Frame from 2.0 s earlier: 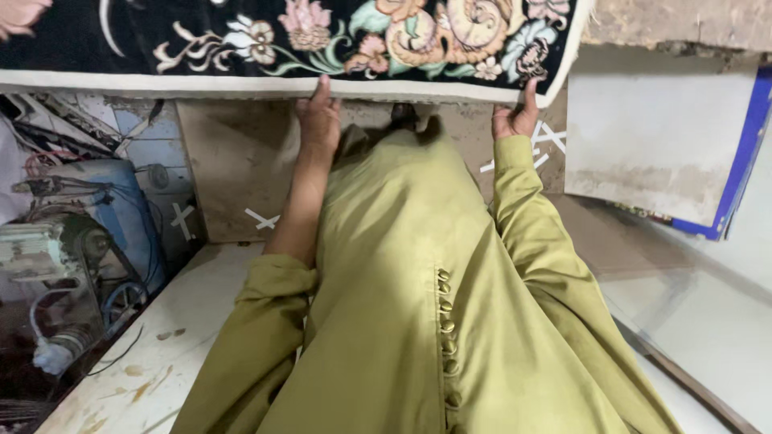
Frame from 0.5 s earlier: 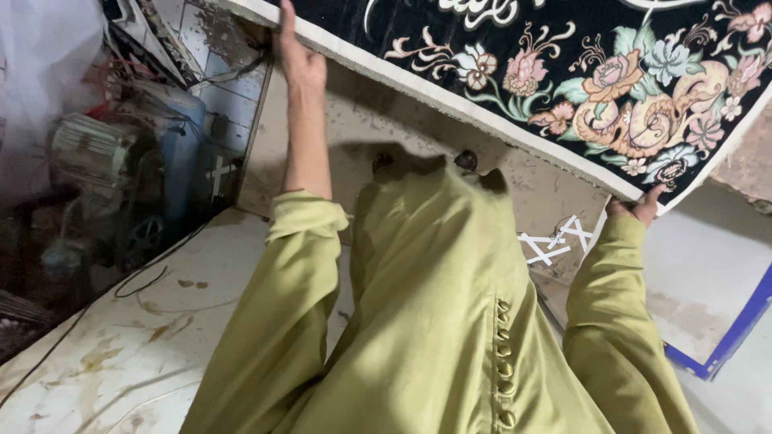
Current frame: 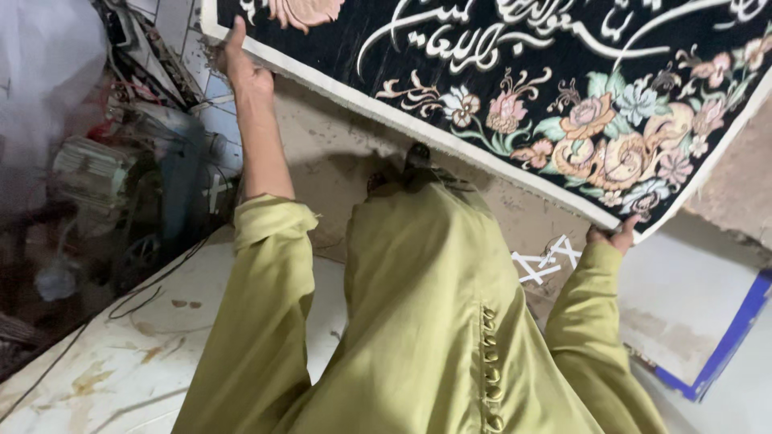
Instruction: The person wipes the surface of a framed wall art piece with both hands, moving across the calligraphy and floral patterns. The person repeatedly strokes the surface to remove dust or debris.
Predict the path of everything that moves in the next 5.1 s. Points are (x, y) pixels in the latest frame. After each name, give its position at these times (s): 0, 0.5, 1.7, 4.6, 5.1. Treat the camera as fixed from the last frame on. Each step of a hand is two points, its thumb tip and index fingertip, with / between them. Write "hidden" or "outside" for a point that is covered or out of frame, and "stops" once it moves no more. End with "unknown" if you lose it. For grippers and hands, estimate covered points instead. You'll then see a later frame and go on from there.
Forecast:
black calligraphy tapestry with floral border: (507, 78) (524, 30) outside outside outside
right hand: (653, 203)/(633, 191) (480, 119)/(497, 91) outside unknown

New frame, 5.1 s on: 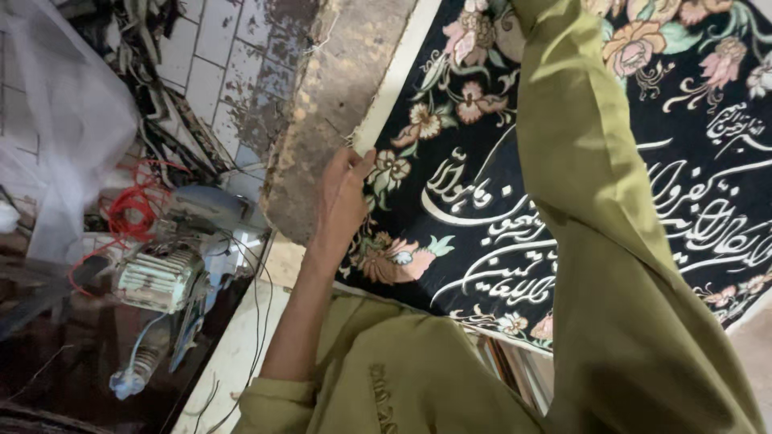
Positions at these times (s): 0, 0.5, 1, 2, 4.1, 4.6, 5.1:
black calligraphy tapestry with floral border: (657, 163) (603, 175) (583, 190) (559, 227) (592, 202) (596, 186) (559, 209)
left hand: (358, 184)/(374, 151) (359, 170)/(374, 146) (373, 140)/(377, 124) (358, 151)/(383, 129) (342, 187)/(353, 159) (326, 204)/(337, 176) (337, 185)/(349, 161)

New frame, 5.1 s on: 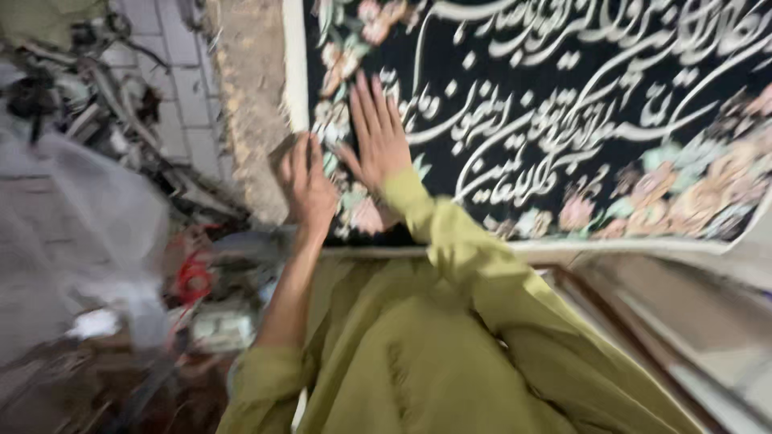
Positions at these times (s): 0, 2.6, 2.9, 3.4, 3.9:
black calligraphy tapestry with floral border: (531, 90) (532, 91) (530, 119) (474, 72) (533, 91)
left hand: (315, 166)/(313, 138) (307, 169)/(307, 143) (306, 160)/(306, 134) (303, 178)/(301, 156) (306, 170)/(306, 146)
right hand: (341, 142)/(362, 91) (368, 72)/(416, 15) (378, 242)/(409, 195) unknown

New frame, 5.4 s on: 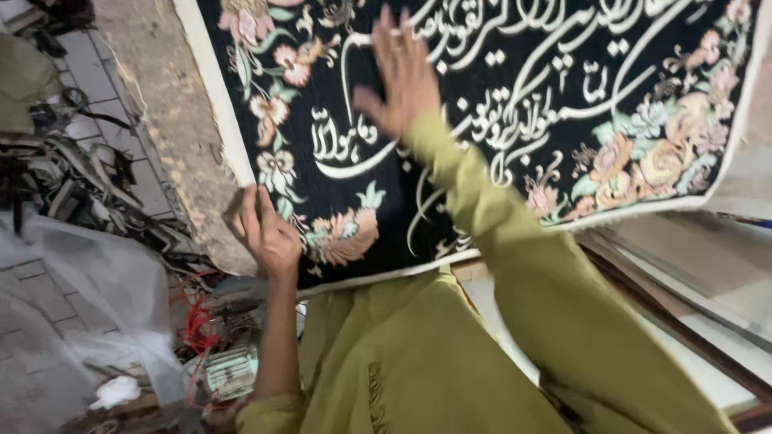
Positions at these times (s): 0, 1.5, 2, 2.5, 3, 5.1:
black calligraphy tapestry with floral border: (482, 90) (473, 102) (458, 103) (452, 79) (442, 96) (471, 70)
left hand: (265, 210)/(260, 185) (259, 212)/(258, 187) (255, 202)/(252, 178) (256, 226)/(250, 208) (252, 206)/(249, 181) (248, 220)/(242, 196)
right hand: (355, 98)/(382, 30) (380, 127)/(421, 75) (384, 173)/(414, 121) outside (437, 153)/(477, 110) (393, 68)/outside

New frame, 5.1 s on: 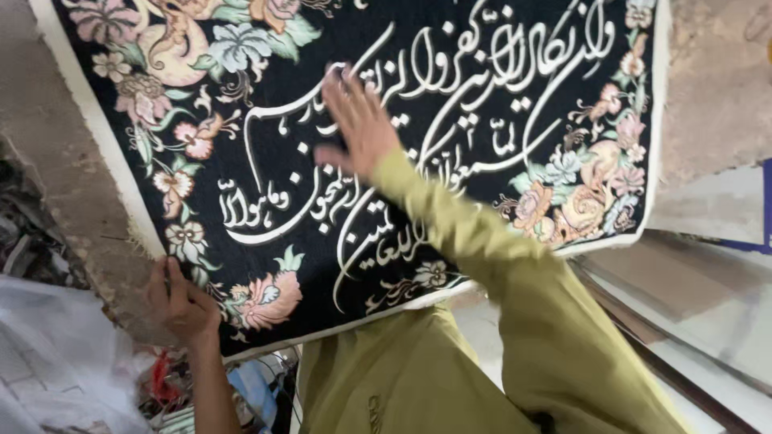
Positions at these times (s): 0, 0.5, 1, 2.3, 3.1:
black calligraphy tapestry with floral border: (404, 121) (390, 126) (369, 129) (370, 147) (364, 161)
left hand: (181, 281)/(174, 257) (170, 292)/(166, 271) (172, 275)/(166, 255) (252, 217)/(231, 190) (253, 227)/(231, 193)

